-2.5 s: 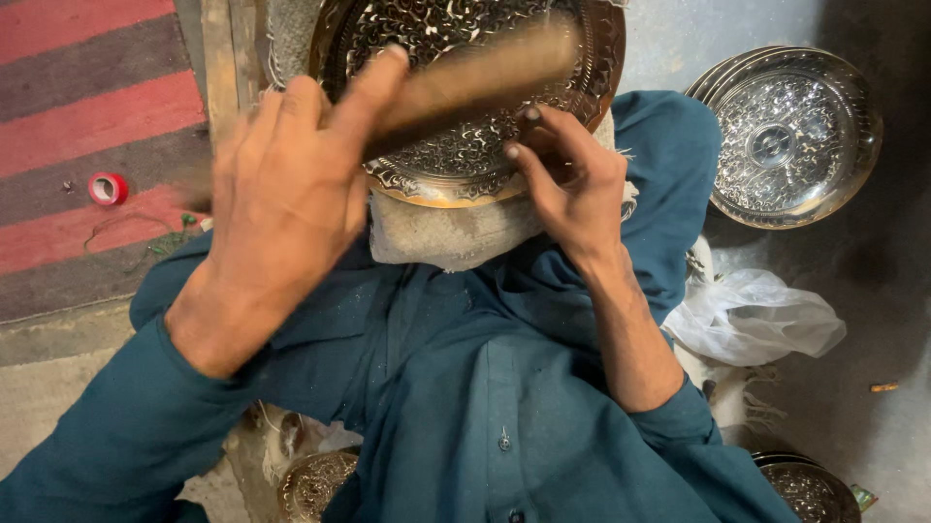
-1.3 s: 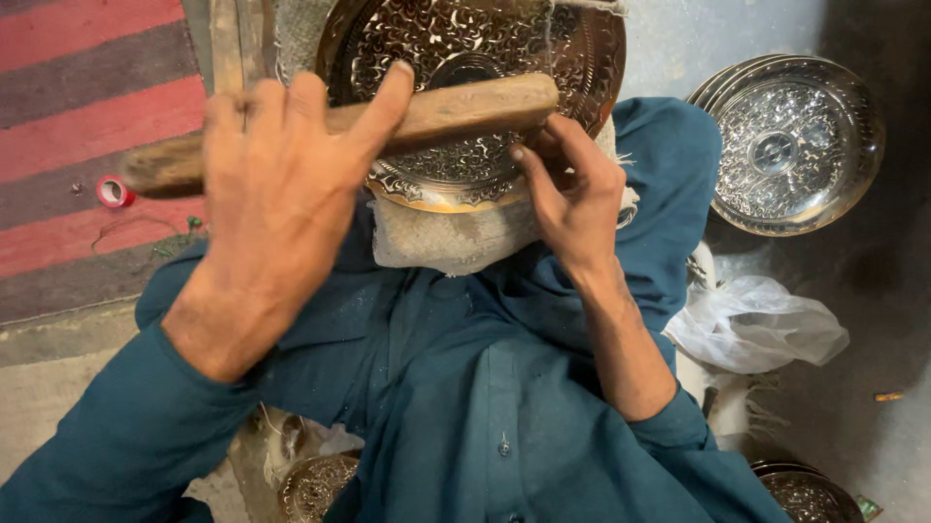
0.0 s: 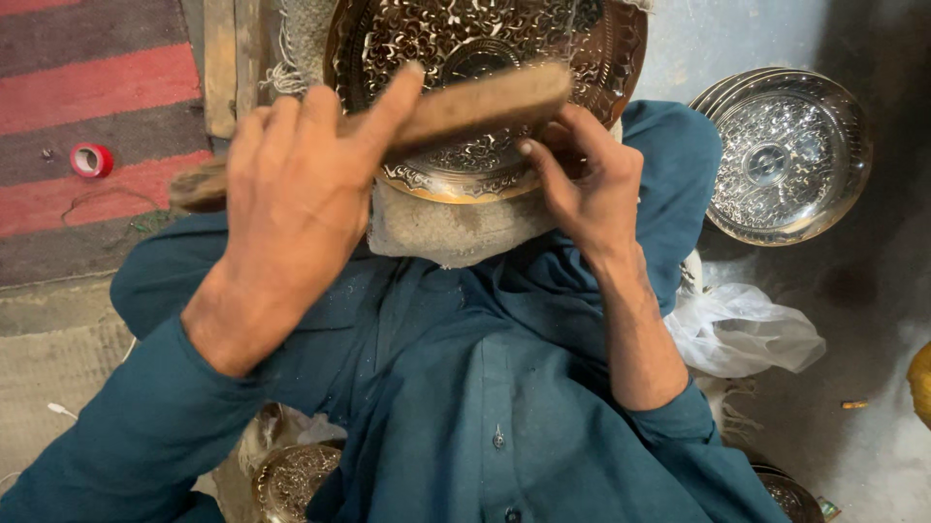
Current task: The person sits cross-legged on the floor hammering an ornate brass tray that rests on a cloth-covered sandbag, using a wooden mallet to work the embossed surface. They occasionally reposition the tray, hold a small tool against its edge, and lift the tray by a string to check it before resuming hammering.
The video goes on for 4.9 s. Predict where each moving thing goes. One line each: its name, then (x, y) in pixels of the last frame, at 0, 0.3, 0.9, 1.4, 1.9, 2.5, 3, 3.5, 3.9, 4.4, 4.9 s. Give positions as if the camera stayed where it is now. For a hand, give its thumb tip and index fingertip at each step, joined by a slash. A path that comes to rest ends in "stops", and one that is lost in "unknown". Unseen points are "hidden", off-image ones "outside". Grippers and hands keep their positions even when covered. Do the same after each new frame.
wooden mallet stick: (371, 134) (389, 123) (359, 131) (352, 118) (397, 120) (395, 114) (374, 135) (406, 105) (410, 95) (396, 122) (401, 120)
small metal punch: (540, 131) (544, 120) (541, 124) (543, 126) (554, 117) (548, 118) (547, 128) (544, 119) (549, 116) (563, 117) (554, 114)
left hand: (355, 164)/(405, 65) (348, 152)/(401, 58) (341, 141)/(396, 63) (346, 139)/(403, 46) (363, 178)/(391, 62) (364, 154)/(415, 55) (359, 144)/(410, 65) (348, 144)/(410, 66) (361, 155)/(400, 49) (357, 167)/(399, 64) (380, 177)/(399, 60)
right hand: (525, 140)/(543, 100) (526, 141)/(544, 96) (528, 142)/(545, 99) (532, 140)/(546, 104) (537, 140)/(554, 99) (533, 139)/(553, 96) (532, 141)/(549, 101) (532, 141)/(546, 102) (536, 136)/(554, 93) stops

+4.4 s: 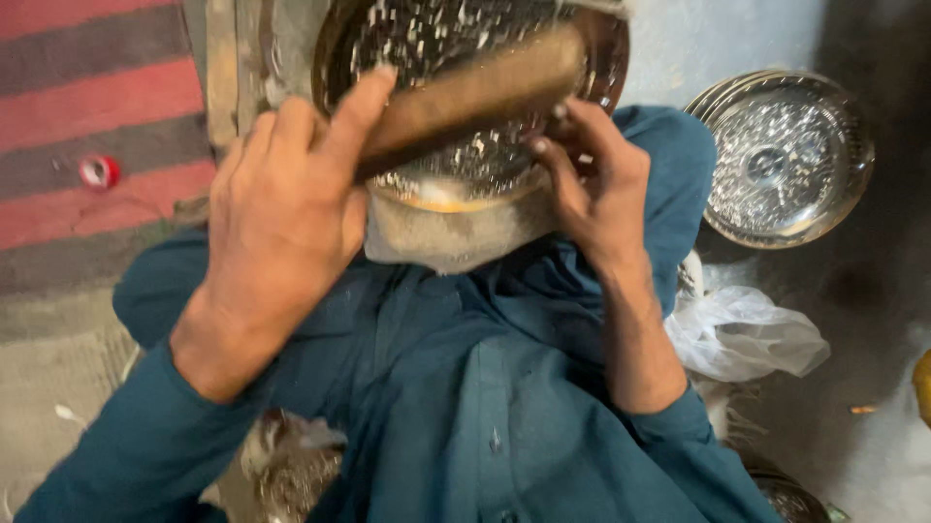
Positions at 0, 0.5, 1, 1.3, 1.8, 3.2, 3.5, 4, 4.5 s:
wooden mallet stick: (384, 131) (389, 129) (398, 125) (370, 149) (396, 117) (402, 130) (393, 141) (412, 117) (380, 143)
left hand: (348, 175)/(384, 74) (371, 185)/(384, 70) (348, 167)/(398, 85) (347, 165)/(391, 83) (342, 161)/(393, 75) (368, 179)/(399, 76) (370, 173)/(408, 67) (353, 155)/(407, 78) (347, 145)/(402, 72)

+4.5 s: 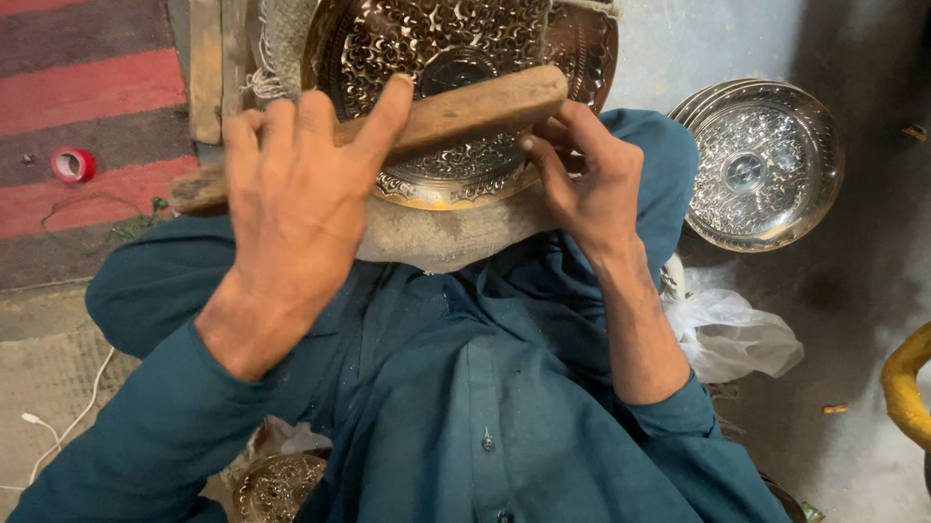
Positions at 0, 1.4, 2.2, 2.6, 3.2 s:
wooden mallet stick: (370, 141) (392, 132) (377, 148) (377, 144) (375, 138)
left hand: (336, 143)/(392, 70) (361, 189)/(380, 82) (353, 168)/(397, 81) (346, 158)/(390, 80) (347, 166)/(384, 65)

